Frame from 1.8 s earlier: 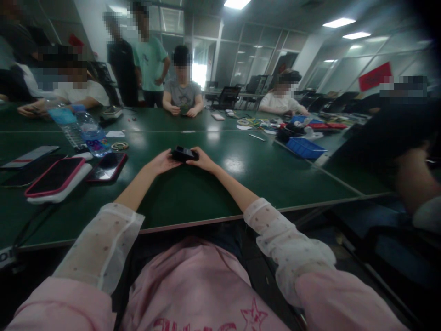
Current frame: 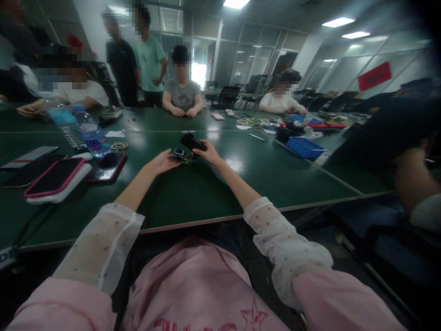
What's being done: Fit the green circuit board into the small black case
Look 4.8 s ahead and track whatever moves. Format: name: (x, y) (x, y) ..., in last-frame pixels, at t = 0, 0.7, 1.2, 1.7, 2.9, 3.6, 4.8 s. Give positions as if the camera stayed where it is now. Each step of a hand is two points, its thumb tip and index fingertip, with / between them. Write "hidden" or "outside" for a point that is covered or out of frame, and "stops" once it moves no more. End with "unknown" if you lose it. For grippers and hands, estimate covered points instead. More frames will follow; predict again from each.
right hand: (193, 150)/(198, 141) (198, 156)/(203, 147) stops

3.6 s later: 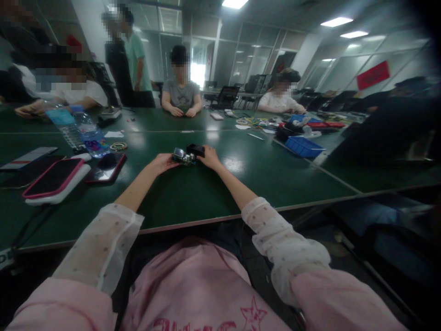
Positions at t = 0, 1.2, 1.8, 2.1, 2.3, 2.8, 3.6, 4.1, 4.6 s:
small black case: (195, 150) (195, 150) (197, 144) (195, 139) (192, 141) (183, 149) (181, 155) stops
left hand: (176, 155)/(178, 153) (171, 155)/(175, 153) (171, 155)/(175, 154) (171, 155)/(175, 154) (171, 156)/(176, 154) (171, 156)/(175, 154) (170, 147)/(174, 151) stops
right hand: (199, 157)/(202, 147) (198, 156)/(200, 146) (198, 150)/(202, 141) (194, 143)/(199, 138) (192, 145)/(195, 139) (185, 155)/(187, 144) (184, 164)/(185, 152) (183, 163)/(185, 151) (187, 150)/(187, 149)

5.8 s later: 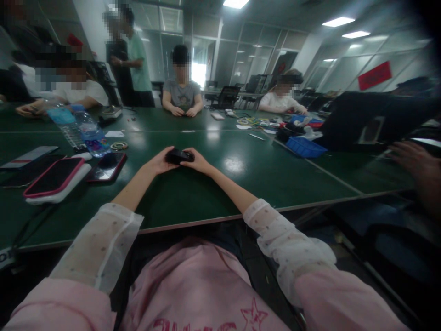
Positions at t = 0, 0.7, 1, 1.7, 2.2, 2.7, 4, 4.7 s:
small black case: (180, 156) (180, 156) (181, 156) (181, 154) (182, 151) (184, 150) (193, 144) (192, 152)
right hand: (181, 164)/(183, 152) (181, 164)/(185, 154) (182, 163)/(185, 153) (182, 161)/(185, 152) (183, 159)/(187, 149) (185, 156)/(188, 147) (192, 149)/(198, 143) (195, 158)/(195, 149)

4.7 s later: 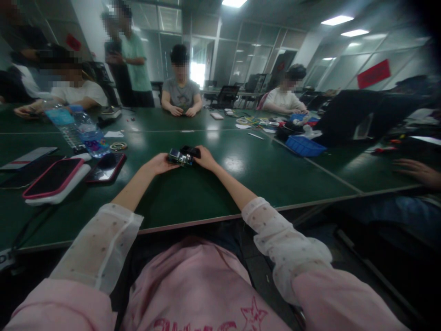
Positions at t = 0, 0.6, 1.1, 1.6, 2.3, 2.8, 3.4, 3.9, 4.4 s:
small black case: (191, 152) (191, 152) (192, 151) (187, 146) (183, 148) (180, 157) stops
left hand: (172, 156)/(178, 154) (172, 156)/(178, 155) (172, 156)/(177, 154) (171, 156)/(177, 154) (171, 157)/(176, 153) (165, 148)/(176, 152) (170, 147)/(177, 152) stops
right hand: (195, 158)/(194, 149) (194, 158)/(194, 149) (193, 157)/(195, 148) (187, 150)/(191, 142) (184, 153)/(186, 143) (181, 164)/(183, 152) stops

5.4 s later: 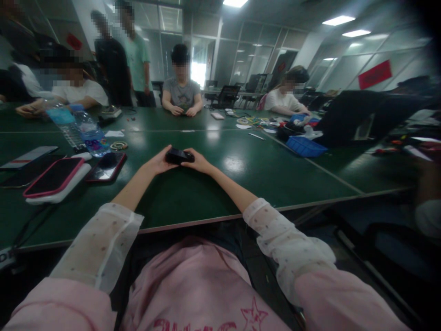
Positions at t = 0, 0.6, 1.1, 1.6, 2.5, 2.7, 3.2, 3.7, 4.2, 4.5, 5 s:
small black case: (180, 156) (180, 155) (181, 155) (181, 153) (193, 139) (209, 137) (210, 146) (210, 146) (210, 146) (210, 145) (204, 141)
right hand: (182, 165)/(183, 153) (182, 164)/(183, 153) (183, 162)/(184, 151) (183, 161)/(185, 150) (193, 145)/(198, 137) (206, 144)/(213, 137) (210, 151)/(217, 145) (210, 151)/(217, 145) (210, 150)/(217, 144) (209, 149)/(215, 144) (203, 145)/(209, 139)

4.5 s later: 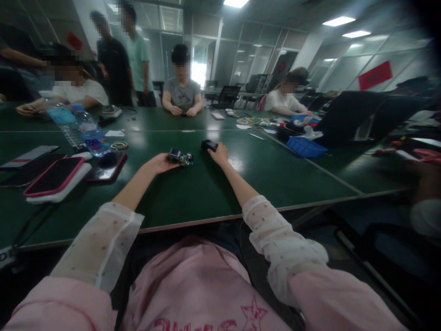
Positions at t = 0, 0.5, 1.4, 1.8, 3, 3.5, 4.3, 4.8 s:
small black case: (209, 145) (204, 142) (180, 156) stops
right hand: (209, 150)/(215, 145) (203, 146)/(209, 140) (182, 165)/(182, 152) stops

